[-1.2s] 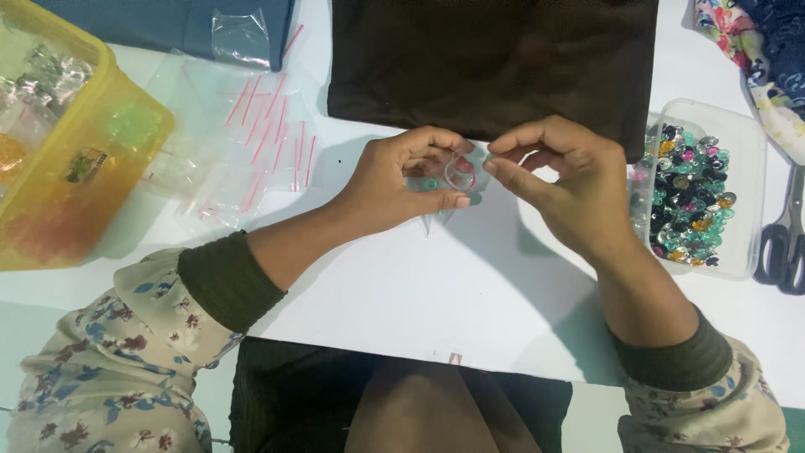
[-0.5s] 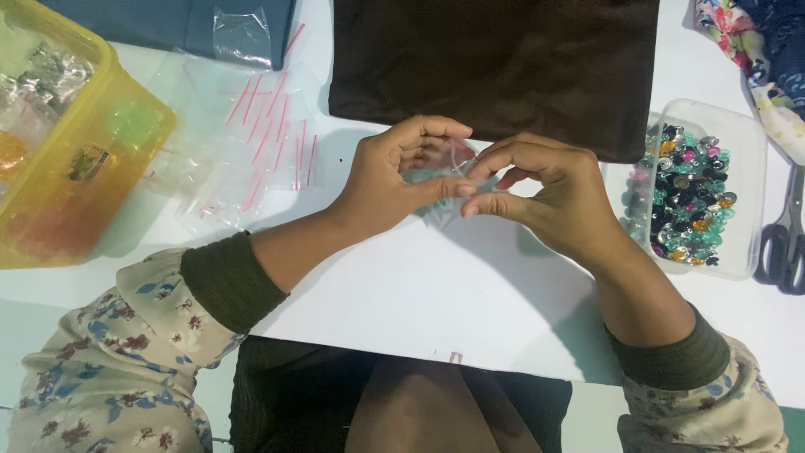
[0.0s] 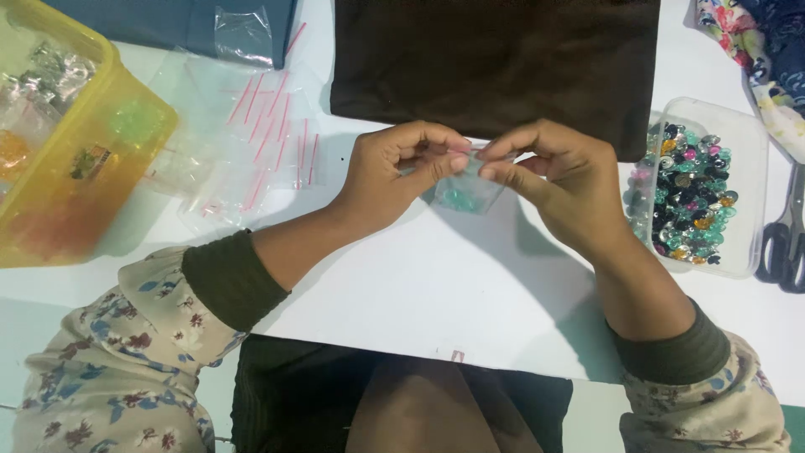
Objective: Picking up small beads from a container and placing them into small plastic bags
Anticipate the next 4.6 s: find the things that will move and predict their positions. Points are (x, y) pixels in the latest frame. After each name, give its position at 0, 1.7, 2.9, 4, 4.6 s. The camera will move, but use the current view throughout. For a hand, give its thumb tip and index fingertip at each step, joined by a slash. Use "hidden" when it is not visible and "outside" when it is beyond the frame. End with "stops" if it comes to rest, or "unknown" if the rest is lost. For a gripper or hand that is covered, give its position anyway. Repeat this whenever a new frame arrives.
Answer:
small clear zip bag with teal beads: (468, 180) outside (139, 97) hidden hidden
left hand: (468, 156)/(466, 142) outside (128, 48)/(117, 38) (667, 169)/(679, 165) (659, 159)/(654, 164)
right hand: (479, 171)/(488, 150) (2, 46)/outside (212, 48)/(224, 59) (727, 155)/(723, 148) (691, 170)/(685, 159)

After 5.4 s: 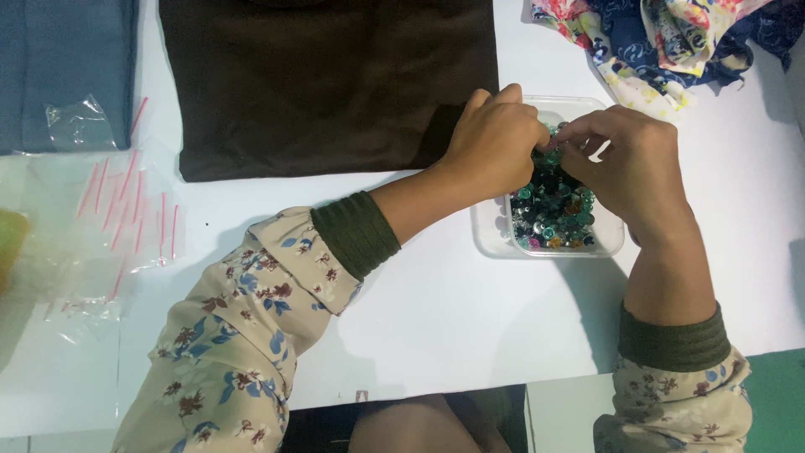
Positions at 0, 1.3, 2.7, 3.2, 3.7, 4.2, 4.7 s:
left hand: (509, 149)/(540, 155) (539, 148)/(542, 141) (364, 211)/(368, 197) (392, 188)/(400, 161) (509, 142)/(530, 153) (527, 131)/(536, 134) (515, 132)/(528, 141)
right hand: (566, 154)/(556, 139) (573, 136)/(562, 130) (395, 197)/(389, 197) (457, 160)/(452, 153) (578, 139)/(561, 136) (565, 154)/(552, 141) (575, 135)/(560, 124)

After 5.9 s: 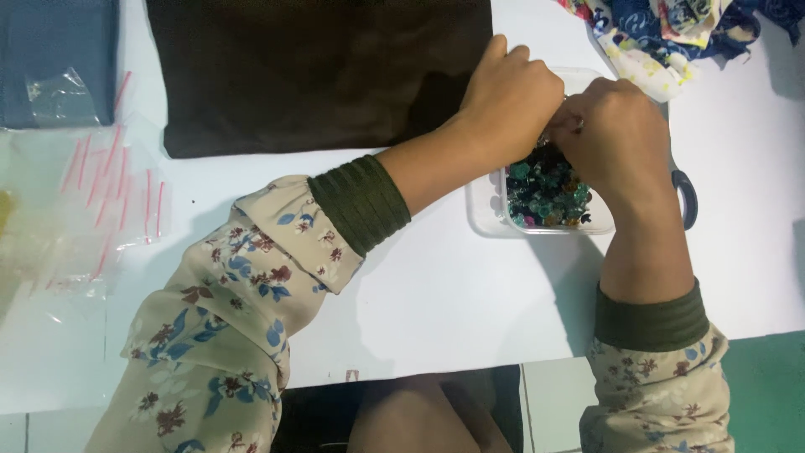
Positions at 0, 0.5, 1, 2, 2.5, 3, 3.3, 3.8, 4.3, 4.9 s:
teal bead: hidden (458, 122) (349, 199) (352, 193) hidden hidden hidden hidden hidden hidden
left hand: (525, 113)/(534, 122) (460, 127)/(463, 118) (354, 205)/(351, 194) (356, 197)/(356, 186) (450, 158)/(452, 151) (540, 95)/(544, 114) (546, 90)/(549, 110) (543, 113)/(543, 106) (543, 95)/(547, 106) (541, 94)/(546, 105)
right hand: (570, 125)/(565, 135) (529, 99)/(526, 89) (389, 185)/(384, 182) (385, 188)/(380, 187) (526, 100)/(519, 102) (583, 110)/(572, 97) (576, 112)/(572, 105) (569, 125)/(562, 114) (569, 132)/(577, 129) (570, 134)/(578, 133)

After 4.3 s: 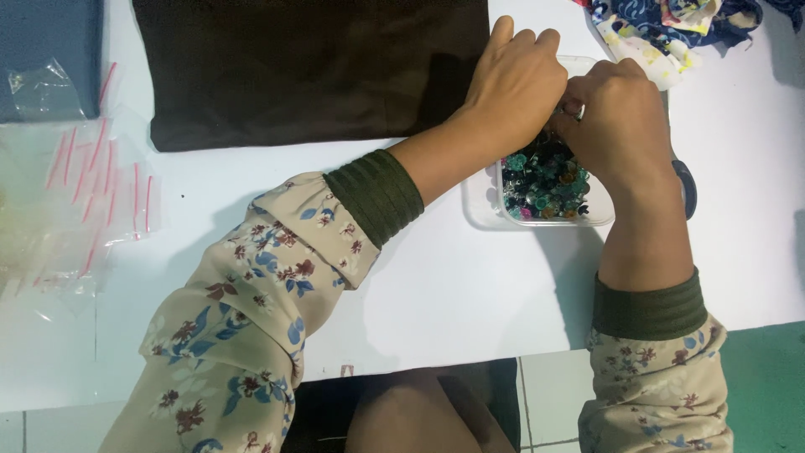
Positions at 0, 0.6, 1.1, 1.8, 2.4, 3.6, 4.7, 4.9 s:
left hand: (537, 82)/(542, 94) (535, 81)/(540, 93) (535, 88)/(545, 84) (517, 96)/(527, 102) (530, 101)/(529, 98) (350, 209)/(348, 196) (416, 170)/(412, 149) (488, 122)/(495, 115)
right hand: (565, 120)/(572, 117) (565, 122)/(573, 120) (578, 109)/(555, 108) (558, 115)/(544, 97) (571, 104)/(546, 99) (382, 198)/(381, 188) (456, 124)/(462, 120) (562, 78)/(558, 70)

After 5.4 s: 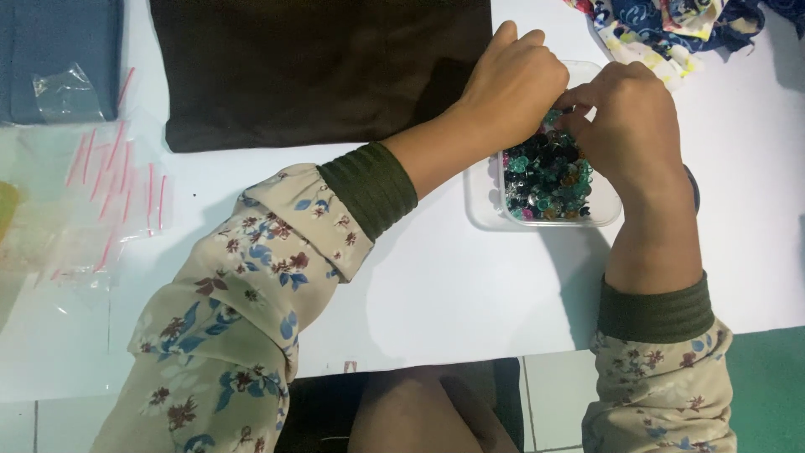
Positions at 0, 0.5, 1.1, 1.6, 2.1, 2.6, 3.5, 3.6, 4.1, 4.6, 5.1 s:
teal bead: hidden hidden hidden (428, 127) (355, 215) (358, 217) (363, 211) stops
teal bead: hidden hidden hidden (491, 116) (380, 211) (374, 212) stops
left hand: (530, 107)/(534, 111) (542, 89)/(547, 107) (535, 92)/(555, 84) (417, 135)/(431, 115) (342, 217)/(346, 204) (344, 223)/(345, 210) (347, 219)/(346, 206) (347, 218)/(346, 204) (346, 215)/(344, 204) (148, 151)/(147, 152) (42, 234)/(18, 202)
right hand: (573, 117)/(556, 103) (570, 118)/(578, 121) (568, 112)/(573, 95) (497, 129)/(492, 121) (384, 208)/(374, 207) (377, 207)/(373, 213) (379, 208)/(372, 209) (380, 209)/(373, 210) (374, 210)/(368, 208) (358, 191)/(370, 190) (139, 284)/(127, 278)

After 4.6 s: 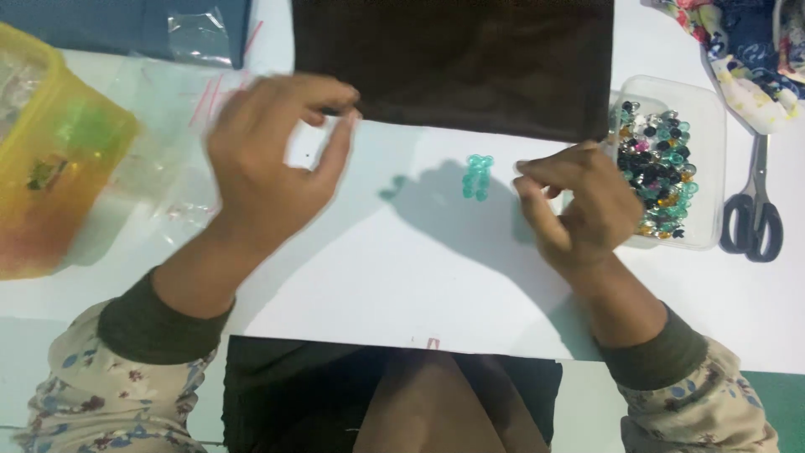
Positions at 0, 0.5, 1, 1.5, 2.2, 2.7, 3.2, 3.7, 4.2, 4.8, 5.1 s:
small empty clear zip bag: hidden hidden hidden hidden (217, 192) (212, 190) (229, 159) (382, 167) (414, 138) (401, 168) (391, 173)
left hand: (346, 103)/(349, 103) (190, 166)/(182, 131) (208, 183)/(208, 167) (209, 177)/(197, 174) (227, 185)/(208, 175) (208, 172)/(205, 175) (203, 169)/(199, 168) (333, 178)/(319, 136) (421, 141)/(419, 143) (429, 161)/(391, 155) (410, 164)/(392, 160)
right hand: (522, 174)/(524, 176) (277, 229)/(273, 222) (248, 171)/(237, 164) (240, 172)/(239, 176) (238, 167)/(223, 173) (233, 169)/(230, 181) (275, 136)/(266, 134) (410, 126)/(417, 103) (450, 138)/(460, 86) (446, 137)/(443, 128) (415, 169)/(411, 156)

